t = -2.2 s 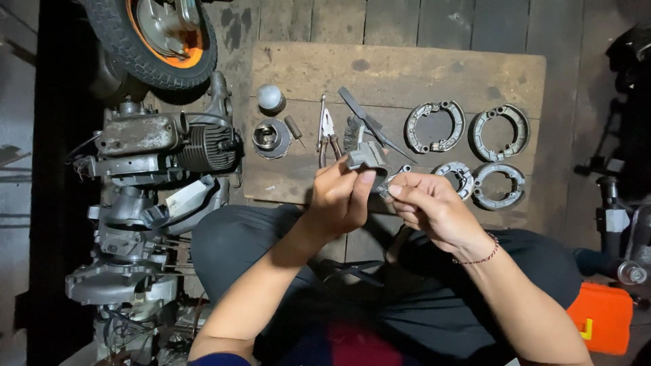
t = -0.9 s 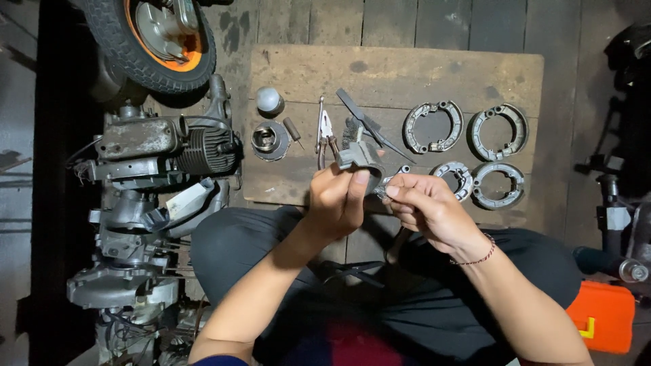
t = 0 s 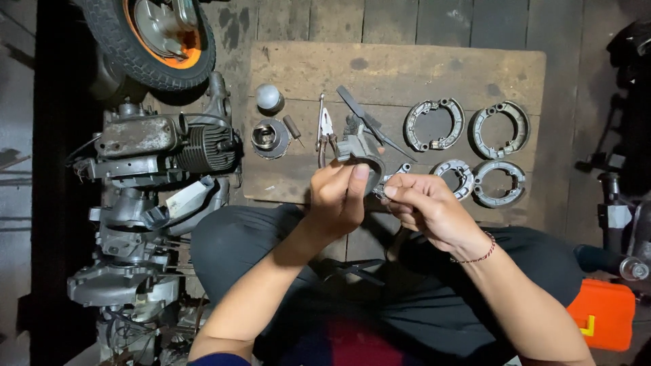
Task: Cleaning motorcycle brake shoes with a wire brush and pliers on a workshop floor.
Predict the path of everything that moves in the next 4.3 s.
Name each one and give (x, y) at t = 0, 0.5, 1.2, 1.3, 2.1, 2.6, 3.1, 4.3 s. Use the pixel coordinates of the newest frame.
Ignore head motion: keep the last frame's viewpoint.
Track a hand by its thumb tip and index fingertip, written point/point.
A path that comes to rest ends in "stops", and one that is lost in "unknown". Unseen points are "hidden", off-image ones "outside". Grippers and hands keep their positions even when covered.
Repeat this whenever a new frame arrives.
left hand: (372, 160)/(377, 171) (367, 166)/(378, 164) (367, 166)/(373, 177) (365, 169)/(379, 164) (372, 166)/(380, 163) (368, 170)/(376, 166) (368, 168)/(380, 163) (370, 157)/(371, 186)

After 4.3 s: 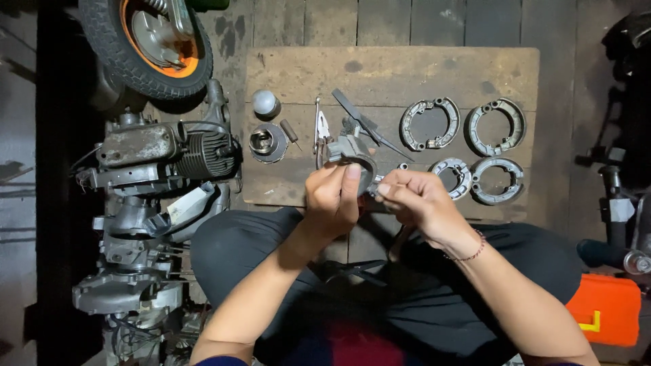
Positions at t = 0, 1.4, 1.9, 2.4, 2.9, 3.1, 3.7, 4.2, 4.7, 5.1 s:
small thin metal scraper: (376, 190) (375, 191) (371, 193) (382, 184) (417, 165) (402, 170) (400, 167) (386, 180) (382, 189) (383, 193)
left hand: (361, 159)/(365, 187) (355, 162)/(371, 172) (352, 167)/(371, 161) (366, 160)/(371, 189) (357, 146)/(384, 181) (349, 147)/(379, 165) (345, 137)/(377, 166) (347, 143)/(361, 180) (348, 151)/(356, 185) (351, 155)/(361, 180)
right hand: (384, 186)/(385, 200) (382, 188)/(386, 203) (376, 190)/(382, 204) (389, 180)/(391, 194) (426, 162)/(423, 169) (398, 175)/(401, 167) (399, 170)/(400, 167) (387, 178)/(388, 172) (378, 188)/(387, 192) (377, 188)/(387, 196)

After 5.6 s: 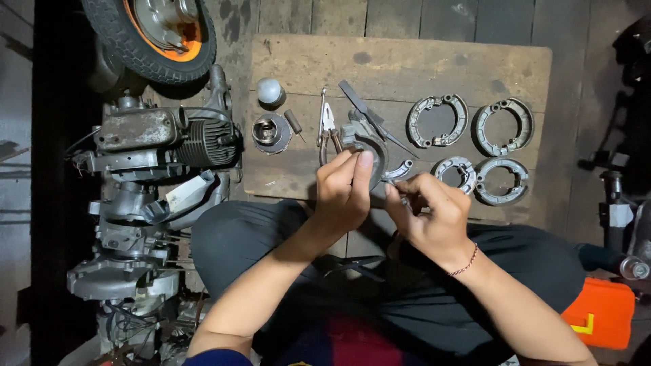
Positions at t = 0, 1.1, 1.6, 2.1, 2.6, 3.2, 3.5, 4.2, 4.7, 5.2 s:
small thin metal scraper: (399, 193) (388, 196) (388, 198) (392, 192) (385, 196) (387, 194) (389, 191) (384, 195) (392, 187) (384, 198)
left hand: (365, 150)/(369, 182) (368, 149)/(368, 183) (366, 150)/(365, 187) (365, 145)/(362, 189) (366, 143)/(363, 191) (365, 145)/(384, 175) (365, 146)/(385, 172) (370, 151)/(380, 174) (371, 154)/(386, 170) (362, 149)/(388, 171)
right hand: (390, 182)/(399, 191) (381, 187)/(390, 193) (380, 188)/(387, 195) (381, 186)/(390, 194) (376, 191)/(387, 197) (372, 193)/(388, 203) (374, 185)/(391, 200) (372, 189)/(386, 202) (381, 182)/(394, 197) (372, 192)/(387, 203)

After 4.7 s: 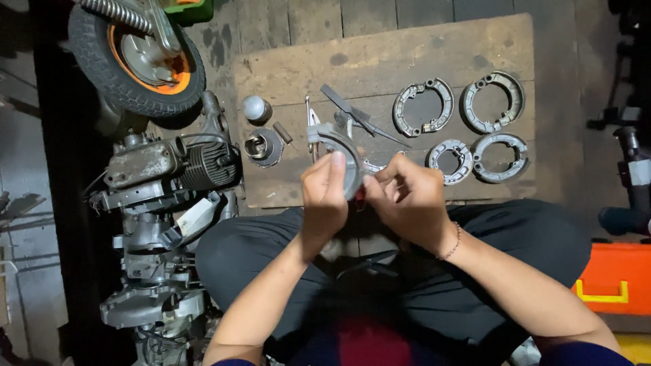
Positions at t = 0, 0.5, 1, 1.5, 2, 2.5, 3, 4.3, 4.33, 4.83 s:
small thin metal scraper: (376, 183) (371, 194) (388, 175) (372, 189) (379, 189) (387, 185) (391, 182) stops
left hand: (346, 154)/(367, 167) (336, 151)/(369, 168) (335, 149)/(372, 171) (331, 151)/(368, 170) (347, 156)/(352, 182) (351, 157)/(356, 185) (361, 165)/(360, 170) (359, 161)/(359, 175) stops
right hand: (365, 180)/(380, 193) (358, 190)/(375, 200) (382, 172)/(393, 178) (364, 188)/(376, 194) (370, 181)/(381, 192) (380, 172)/(390, 183) (385, 166)/(394, 178) (382, 169)/(391, 177) (381, 169)/(391, 177) (386, 166)/(396, 177)

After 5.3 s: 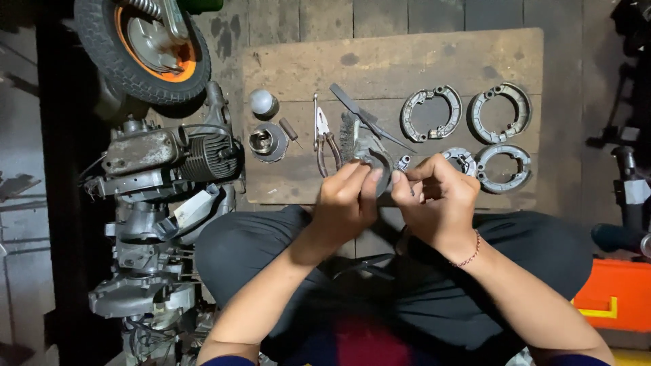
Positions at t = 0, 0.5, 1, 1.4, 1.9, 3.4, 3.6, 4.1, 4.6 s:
left hand: (376, 165)/(373, 175) (378, 164)/(373, 175) (379, 166)/(373, 176) (380, 165)/(373, 176) (380, 167)/(373, 171) (376, 164)/(373, 182) (378, 166)/(372, 184) (382, 173)/(374, 191) (386, 177)/(378, 188)

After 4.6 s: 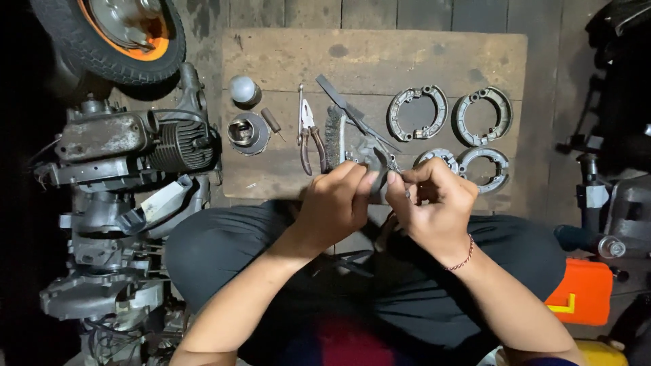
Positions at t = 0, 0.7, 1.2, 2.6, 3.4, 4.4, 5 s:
curved metal brake shoe: (375, 163) (380, 166) (376, 159) (349, 125) (338, 115) (316, 96) (314, 104)
small thin metal scraper: (403, 185) (403, 169) (414, 152) hidden (370, 155) hidden hidden
red-handled wire brush: (336, 132) (336, 132) (336, 132) (336, 132) (351, 180) (325, 146) (91, 287)
left hand: (380, 174)/(369, 184) (383, 175)/(369, 186) (378, 166)/(370, 180) (343, 130)/(337, 175) (335, 115)/(337, 166) (307, 99)/(338, 119) (318, 121)/(338, 148)
right hand: (393, 170)/(407, 179) (395, 164)/(410, 176) (418, 149)/(425, 159) (406, 158)/(403, 133) (363, 169)/(378, 165) (390, 140)/(398, 134) (385, 186)/(404, 177)

